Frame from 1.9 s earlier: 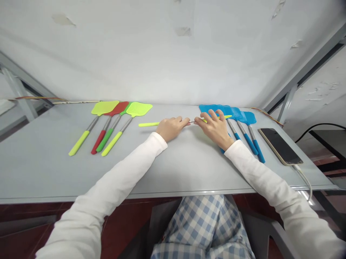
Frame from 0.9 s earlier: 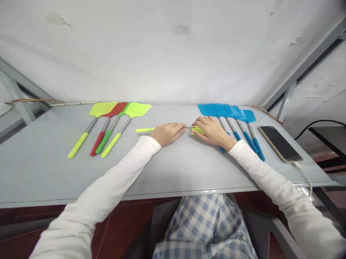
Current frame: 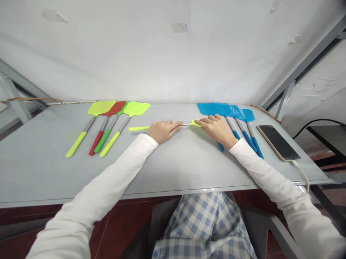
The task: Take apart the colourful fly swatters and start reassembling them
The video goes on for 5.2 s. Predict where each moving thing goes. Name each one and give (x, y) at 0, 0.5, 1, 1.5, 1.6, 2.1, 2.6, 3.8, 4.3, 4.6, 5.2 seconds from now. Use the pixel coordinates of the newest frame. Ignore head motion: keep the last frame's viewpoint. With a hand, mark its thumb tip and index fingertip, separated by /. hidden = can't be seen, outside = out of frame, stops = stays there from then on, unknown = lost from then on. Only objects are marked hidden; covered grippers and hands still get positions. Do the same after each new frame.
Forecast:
yellow-green telescopic fly swatter: (182, 125) (183, 126) (184, 127) (184, 126) (185, 125) (184, 127) (185, 124) (195, 121) (190, 114) (190, 114) (192, 112)
left hand: (181, 128)/(180, 123) (183, 130)/(183, 125) (185, 130)/(187, 127) (184, 127)/(187, 124) (185, 125)/(188, 126) (188, 129)/(186, 126) (187, 127)/(184, 125) (182, 126)/(176, 126) (160, 117)/(155, 120) (161, 119)/(158, 121) (159, 118)/(156, 110)
right hand: (203, 125)/(196, 122) (203, 126)/(197, 125) (203, 126)/(199, 128) (203, 123)/(195, 120) (203, 124)/(193, 118) (198, 127)/(192, 123) (198, 125)/(189, 122) (205, 120)/(202, 122) (214, 110)/(213, 114) (216, 112)/(215, 115) (221, 112)/(220, 113)

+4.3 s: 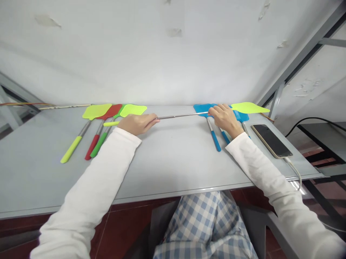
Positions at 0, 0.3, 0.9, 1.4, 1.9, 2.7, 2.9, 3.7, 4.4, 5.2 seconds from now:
yellow-green telescopic fly swatter: (187, 115) (186, 116) (189, 114) (193, 118) (184, 117) (186, 123) (188, 124) (188, 124) (187, 124) (188, 117)
left hand: (157, 119)/(152, 123) (158, 121)/(154, 123) (155, 120)/(152, 112) (164, 126)/(156, 123) (152, 121)/(145, 123) (169, 127)/(165, 125) (177, 130)/(173, 127) (185, 128)/(185, 126) (186, 128)/(180, 127) (165, 122)/(162, 125)
right hand: (210, 111)/(209, 115) (211, 113)/(211, 116) (217, 113)/(215, 114) (217, 115)/(215, 117) (222, 114)/(222, 113) (209, 123)/(205, 123) (206, 125)/(203, 125) (197, 126)/(193, 125) (198, 125)/(193, 124) (212, 112)/(208, 112)

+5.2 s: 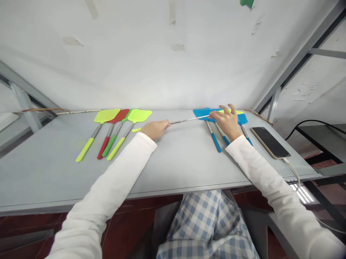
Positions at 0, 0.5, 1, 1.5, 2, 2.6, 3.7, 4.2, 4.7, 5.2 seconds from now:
yellow-green telescopic fly swatter: (190, 119) (190, 125) (189, 130) (191, 119) (191, 120) (191, 121) (194, 124) (193, 129) (190, 122) (179, 117)
left hand: (169, 124)/(165, 127) (178, 129)/(176, 127) (184, 132)/(180, 132) (163, 122)/(159, 125) (159, 123)/(156, 127) (156, 125)/(152, 128) (168, 126)/(166, 126) (174, 128)/(170, 131) (170, 125)/(166, 125) (158, 121)/(155, 121)
right hand: (212, 114)/(209, 114) (196, 123)/(195, 123) (191, 131)/(195, 130) (207, 118)/(212, 121) (212, 114)/(218, 122) (212, 114)/(216, 122) (208, 114)/(212, 125) (201, 120)/(207, 131) (196, 122)/(200, 121) (212, 118)/(207, 110)

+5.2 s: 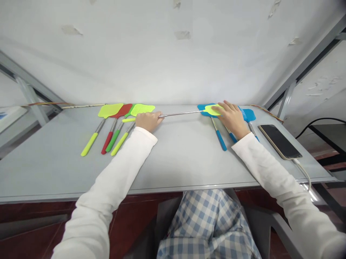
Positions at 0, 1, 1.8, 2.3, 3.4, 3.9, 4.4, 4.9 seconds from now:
yellow-green telescopic fly swatter: (183, 114) (183, 116) (186, 123) (190, 121) (203, 123) (210, 125) stops
yellow-green telescopic fly swatter: (131, 126) (131, 126) (131, 126) (131, 126) (131, 126) (131, 126) (133, 125) (173, 115)
left hand: (162, 117)/(158, 118) (169, 121)/(166, 120) (183, 125)/(179, 125) (186, 125)/(181, 124) (202, 130)/(198, 133) (205, 131)/(200, 132) (132, 129)/(126, 126) (168, 123)/(167, 119)
right hand: (218, 115)/(213, 107) (226, 112)/(214, 108) (211, 120)/(198, 116) (216, 116)/(205, 110) (217, 125)/(218, 117) (212, 120)/(214, 121) (210, 127)/(213, 130) (218, 114)/(218, 118)

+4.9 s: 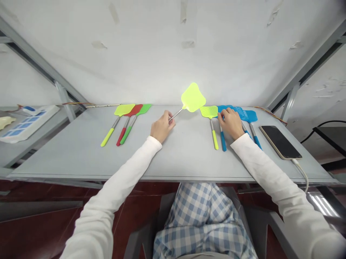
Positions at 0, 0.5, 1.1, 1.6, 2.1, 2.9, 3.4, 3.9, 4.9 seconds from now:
yellow-green telescopic fly swatter: (177, 114) (196, 118) (195, 123) (192, 119) (203, 122) (198, 113) (192, 115) (194, 115) (185, 118)
left hand: (173, 121)/(172, 118) (193, 122)/(191, 120) (196, 126)/(193, 127) (185, 122)/(182, 124) (189, 125)/(186, 124) (172, 118)/(167, 120) (165, 118)/(161, 119) (163, 119)/(156, 123) (177, 120)/(173, 122)
right hand: (219, 114)/(219, 118) (206, 122)/(199, 117) (200, 125)/(199, 124) (211, 118)/(208, 117) (197, 124)/(197, 125) (224, 111)/(221, 114) (219, 115)/(221, 116) (225, 114)/(227, 118) (201, 121)/(197, 114)

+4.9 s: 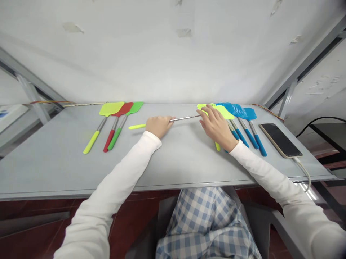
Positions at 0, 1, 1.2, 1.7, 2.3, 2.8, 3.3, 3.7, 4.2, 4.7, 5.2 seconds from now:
yellow-green telescopic fly swatter: (184, 118) (185, 122) (184, 121) (190, 119) (195, 123) (193, 122) (194, 122) (194, 117) (199, 123) (196, 127) (192, 112)
left hand: (174, 120)/(169, 122) (179, 124)/(177, 124) (180, 124)/(178, 124) (180, 124)/(176, 125) (192, 126)/(190, 124) (192, 125)/(187, 126) (191, 125)/(186, 126) (182, 124)/(178, 125) (186, 126)/(179, 126) (193, 132)/(185, 133) (164, 114)/(160, 120)
right hand: (201, 121)/(197, 113) (208, 114)/(208, 106) (206, 115)/(205, 109) (215, 112)/(221, 99) (201, 123)/(198, 124) (199, 123)/(199, 123) (200, 123)/(198, 123) (212, 115)/(209, 117) (202, 125)/(204, 125) (197, 129)/(202, 128) (216, 112)/(223, 115)

